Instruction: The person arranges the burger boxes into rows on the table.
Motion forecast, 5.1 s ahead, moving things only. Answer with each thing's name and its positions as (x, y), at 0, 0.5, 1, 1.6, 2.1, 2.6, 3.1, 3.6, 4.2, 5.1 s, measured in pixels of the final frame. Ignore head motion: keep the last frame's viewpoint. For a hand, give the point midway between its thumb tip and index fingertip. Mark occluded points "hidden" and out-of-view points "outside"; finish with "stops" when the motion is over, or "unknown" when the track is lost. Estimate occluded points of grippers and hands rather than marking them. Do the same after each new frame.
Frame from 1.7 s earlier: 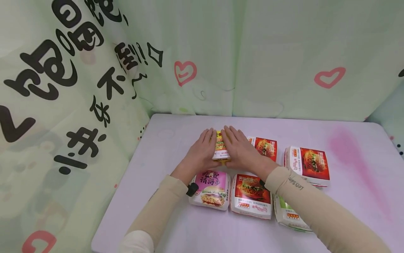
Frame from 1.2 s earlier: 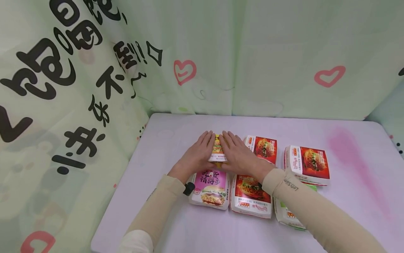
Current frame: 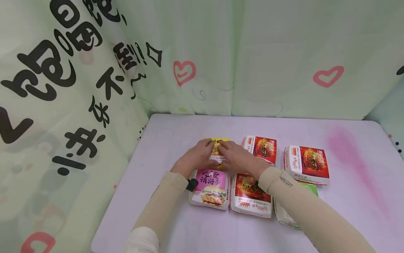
left hand: (221, 152) (219, 152) (222, 150) (232, 144) (244, 145) (256, 151) unknown
right hand: (224, 154) (230, 151) (241, 146) (258, 143) (263, 147) (263, 152) (264, 154) (264, 153) (265, 151) (267, 148)

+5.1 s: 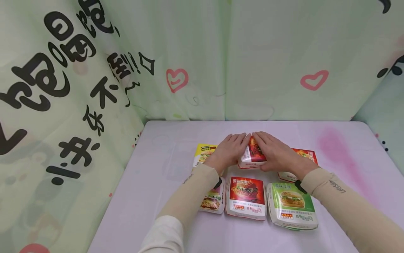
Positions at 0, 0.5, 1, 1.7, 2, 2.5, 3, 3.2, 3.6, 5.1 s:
red and white burger box: (253, 150) (253, 148) (251, 151) (250, 153) (251, 151) (250, 152) (247, 155) stops
left hand: (250, 148) (249, 147) (249, 149) (249, 152) (250, 151) (253, 152) (251, 155) (251, 158) stops
right hand: (259, 151) (264, 146) (263, 146) (261, 147) (255, 152) (253, 154) (253, 156) stops

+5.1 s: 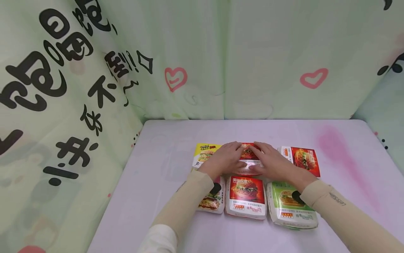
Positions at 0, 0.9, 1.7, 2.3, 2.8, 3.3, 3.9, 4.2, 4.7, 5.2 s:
left hand: (249, 157) (263, 152) (281, 157) (287, 160) (290, 165) (290, 165) (288, 161) stops
right hand: (254, 157) (276, 149) (299, 154) (304, 164) (299, 167) (299, 167) (302, 162) (304, 161) (299, 159) (293, 159)

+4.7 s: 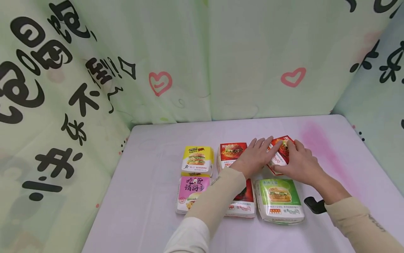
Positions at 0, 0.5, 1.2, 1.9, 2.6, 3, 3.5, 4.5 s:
red and white burger box: (282, 154) (277, 156) (273, 156) (274, 155) (273, 157) (272, 155) (272, 156) (270, 157)
left hand: (277, 153) (274, 154) (273, 154) (274, 155) (271, 157) (271, 156) (271, 157) (268, 159)
right hand: (284, 154) (279, 154) (274, 155) (275, 156) (277, 158) (276, 157) (276, 159) (273, 159)

